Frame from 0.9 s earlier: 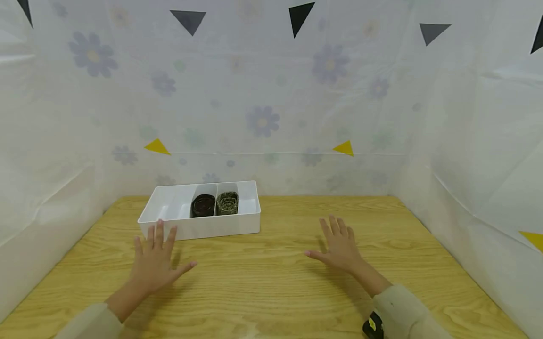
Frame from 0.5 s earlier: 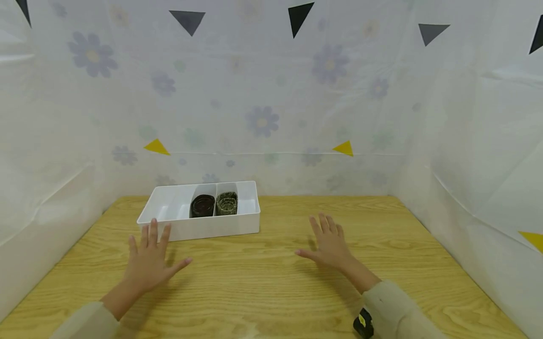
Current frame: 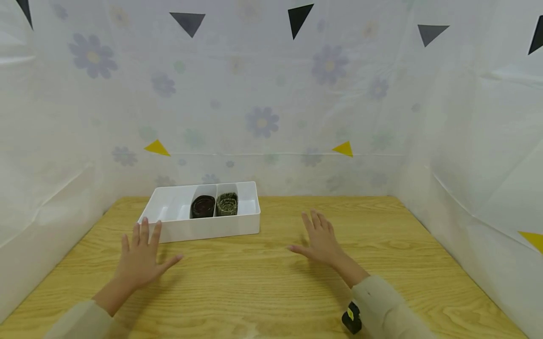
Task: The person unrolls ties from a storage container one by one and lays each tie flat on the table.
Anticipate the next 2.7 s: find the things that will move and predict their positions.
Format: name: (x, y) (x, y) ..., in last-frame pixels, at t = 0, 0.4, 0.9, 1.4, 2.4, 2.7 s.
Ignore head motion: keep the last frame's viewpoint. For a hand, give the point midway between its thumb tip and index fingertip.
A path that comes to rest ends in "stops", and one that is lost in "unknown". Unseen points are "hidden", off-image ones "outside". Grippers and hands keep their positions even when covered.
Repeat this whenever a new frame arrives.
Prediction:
left hand: (173, 238) (168, 235) stops
right hand: (298, 229) (289, 228) (274, 225) (263, 224) (253, 224) unknown

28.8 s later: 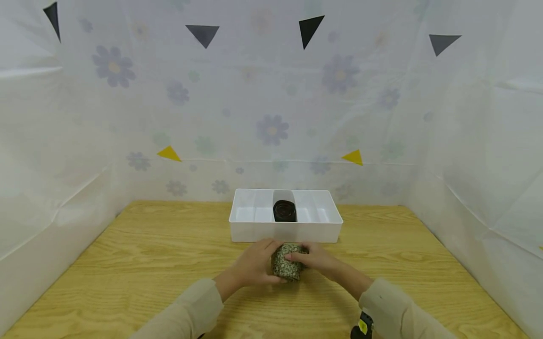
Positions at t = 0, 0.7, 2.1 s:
right hand: (289, 254) (289, 255) (306, 258)

